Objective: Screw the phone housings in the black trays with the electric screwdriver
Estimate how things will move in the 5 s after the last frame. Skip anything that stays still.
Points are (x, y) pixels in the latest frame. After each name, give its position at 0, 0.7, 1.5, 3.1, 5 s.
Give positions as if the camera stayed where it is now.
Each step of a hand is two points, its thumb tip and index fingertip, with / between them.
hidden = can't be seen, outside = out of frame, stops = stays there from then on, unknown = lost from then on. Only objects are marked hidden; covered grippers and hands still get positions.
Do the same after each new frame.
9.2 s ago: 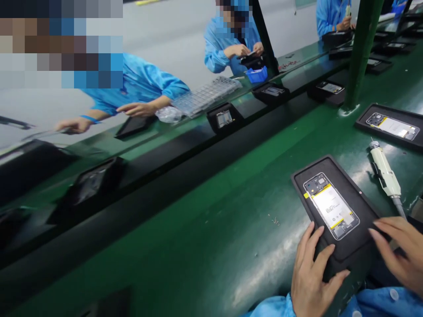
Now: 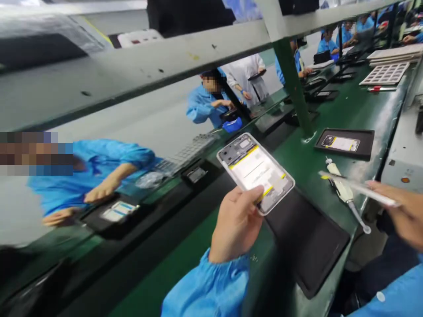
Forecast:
phone housing with white and yellow battery: (255, 173) (241, 281) (324, 265) hidden outside
left hand: (269, 185)/(266, 171) (247, 293)/(249, 275) (310, 283)/(318, 263) unknown

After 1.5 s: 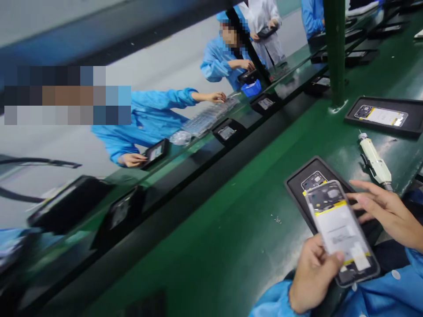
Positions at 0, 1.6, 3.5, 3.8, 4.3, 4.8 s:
phone housing with white and yellow battery: (341, 232) hidden outside hidden hidden hidden

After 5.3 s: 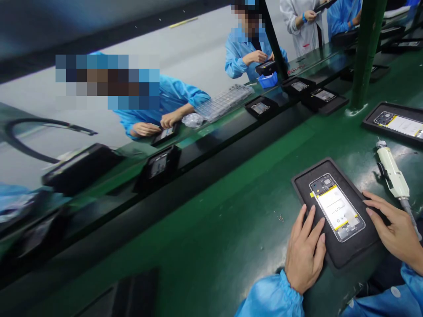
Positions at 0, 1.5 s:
phone housing with white and yellow battery: (337, 206) (342, 187)
right hand: (370, 209)/(362, 204) (355, 211)/(347, 199)

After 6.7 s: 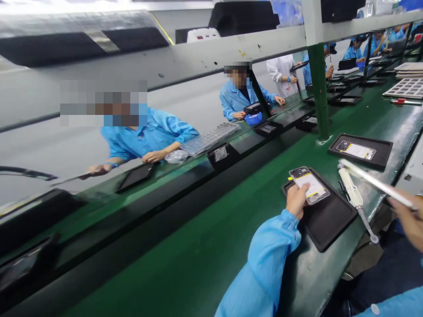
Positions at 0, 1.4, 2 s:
phone housing with white and yellow battery: (309, 184) (312, 194) (312, 194)

